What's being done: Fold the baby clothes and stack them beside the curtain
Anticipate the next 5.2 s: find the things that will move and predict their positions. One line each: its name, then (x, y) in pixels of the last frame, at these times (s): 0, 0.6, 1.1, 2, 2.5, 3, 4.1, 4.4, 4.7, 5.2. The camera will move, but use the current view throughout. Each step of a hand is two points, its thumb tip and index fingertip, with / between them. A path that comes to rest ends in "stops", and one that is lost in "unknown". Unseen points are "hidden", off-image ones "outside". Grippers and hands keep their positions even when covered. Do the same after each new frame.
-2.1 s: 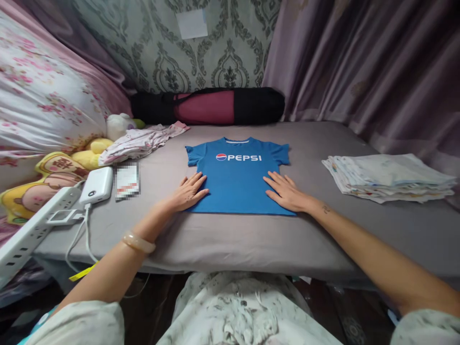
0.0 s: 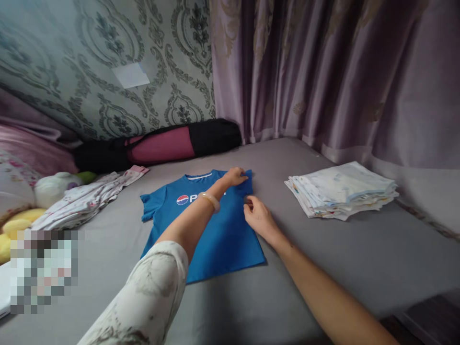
blue Pepsi T-shirt: (209, 223) (205, 222) (202, 223) (193, 225) (191, 226) (191, 225) (191, 224) (186, 227) (177, 233) (183, 232)
left hand: (246, 178)/(244, 176) (248, 181)/(247, 178) (230, 169)/(229, 170) (210, 184)/(206, 176) (210, 184)/(206, 174) (206, 188)/(208, 177) (205, 185)/(204, 178) (211, 201)/(211, 197) (228, 269)/(231, 255) (233, 263)/(239, 264)
right hand: (246, 205)/(243, 197) (236, 223)/(243, 231) (237, 235)/(233, 224) (221, 250)/(214, 230) (219, 239)/(220, 218) (216, 212)/(218, 202) (219, 180)/(223, 172) (224, 212)/(224, 196) (230, 218)/(227, 203) (232, 218)/(228, 205)

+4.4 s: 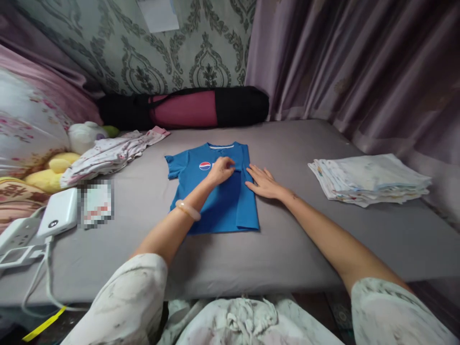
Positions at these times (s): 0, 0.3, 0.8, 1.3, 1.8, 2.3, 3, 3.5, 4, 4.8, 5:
left hand: (235, 171)/(236, 167) (251, 229)/(253, 218) (256, 225)/(259, 227) (260, 219)/(254, 213) (257, 222)/(257, 201) (246, 220)/(254, 207) (243, 212)/(240, 209) (239, 204)/(238, 206) (236, 201)/(236, 204) stops
right hand: (246, 183)/(246, 169) (252, 189)/(249, 175) (254, 189)/(250, 177) (250, 191)/(244, 179) (238, 167)/(241, 159) (235, 152)/(239, 146) (236, 167)/(240, 158) (222, 156)/(225, 152) (235, 155)/(231, 157) (239, 158)/(234, 159) unknown

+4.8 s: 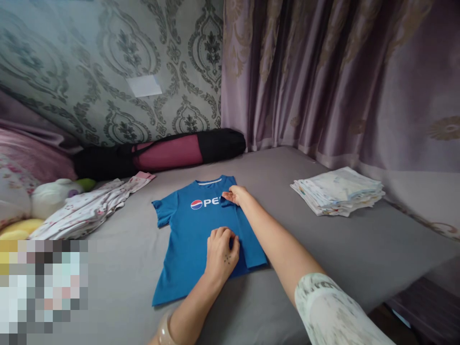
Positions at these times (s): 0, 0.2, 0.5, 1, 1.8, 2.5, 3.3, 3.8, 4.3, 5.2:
left hand: (234, 236)/(236, 240) (233, 236)/(235, 239) (243, 239)/(246, 233) (255, 255)/(252, 233) (243, 248)/(242, 250) (250, 258)/(246, 242) (215, 233)/(222, 231) (185, 231)/(186, 230) (173, 240)/(169, 239) (171, 237)/(172, 252)

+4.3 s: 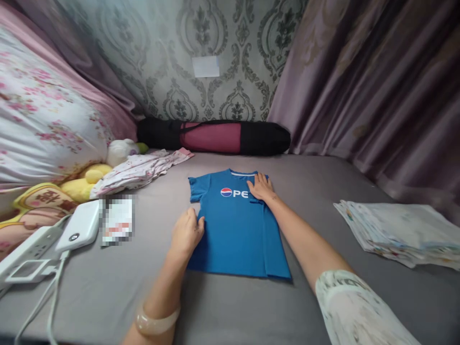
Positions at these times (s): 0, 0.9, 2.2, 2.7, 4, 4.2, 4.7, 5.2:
blue Pepsi T-shirt: (236, 221) (231, 221) (247, 225) (246, 224) (244, 222) (243, 220) (242, 223) (240, 224)
left hand: (202, 219)/(198, 217) (200, 216)/(198, 229) (231, 224)/(225, 230) (221, 235)/(228, 222) (206, 211)/(212, 207) (204, 211)/(211, 207) (198, 209)/(206, 204) (201, 211)/(209, 206)
right hand: (250, 182)/(257, 175) (192, 182)/(196, 182) (239, 184)/(238, 180) (242, 181)/(242, 172) (215, 186)/(221, 177) (215, 191)/(222, 181) (197, 260)/(203, 228) (210, 239)/(204, 230)

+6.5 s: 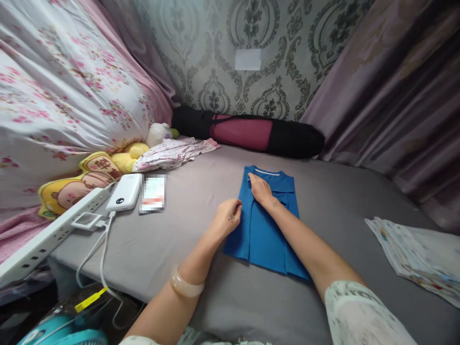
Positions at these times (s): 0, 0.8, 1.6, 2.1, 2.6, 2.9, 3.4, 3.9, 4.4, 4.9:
left hand: (240, 207)/(244, 207) (241, 208)/(244, 208) (243, 210)/(247, 210) (252, 222)/(250, 224) (248, 237)/(249, 234) (256, 229)/(254, 224) (257, 233)/(251, 214) (267, 213)/(261, 196) (264, 246)/(257, 220) (262, 270)/(262, 244)
right hand: (254, 183)/(248, 176) (247, 175)/(245, 170) (242, 181)/(246, 173) (267, 195)/(262, 190) (288, 259)/(277, 249) (291, 238)/(283, 228) (276, 242)/(278, 222) (272, 213)/(279, 200) (272, 249)/(274, 226) (280, 280)/(274, 247)

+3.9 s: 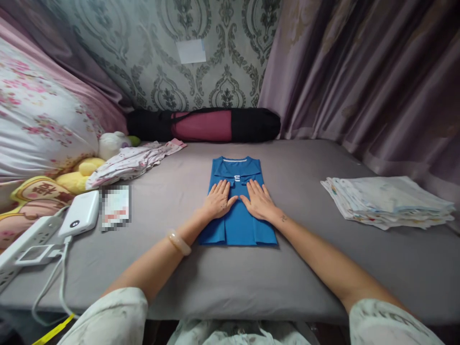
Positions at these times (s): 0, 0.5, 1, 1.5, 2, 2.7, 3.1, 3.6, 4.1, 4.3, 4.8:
blue Pepsi T-shirt: (237, 199) (237, 199) (237, 199) (236, 199) (237, 196) (237, 188) stops
left hand: (237, 196)/(230, 183) (234, 226)/(228, 205) (232, 247)/(231, 224) (229, 233)/(226, 234) (205, 232)/(217, 224) (213, 203)/(210, 207) (210, 206)/(209, 202) (234, 213)/(235, 198) (234, 223)/(232, 202) (230, 228)/(235, 209) (218, 223)/(224, 205)
right hand: (241, 195)/(248, 182) (241, 227)/(243, 206) (249, 250)/(243, 224) (248, 241)/(241, 224) (270, 233)/(254, 224) (266, 208)/(264, 200) (268, 208)/(267, 200) (237, 220)/(231, 204) (239, 226)/(228, 210) (245, 227)/(233, 213) (255, 226)/(244, 208)

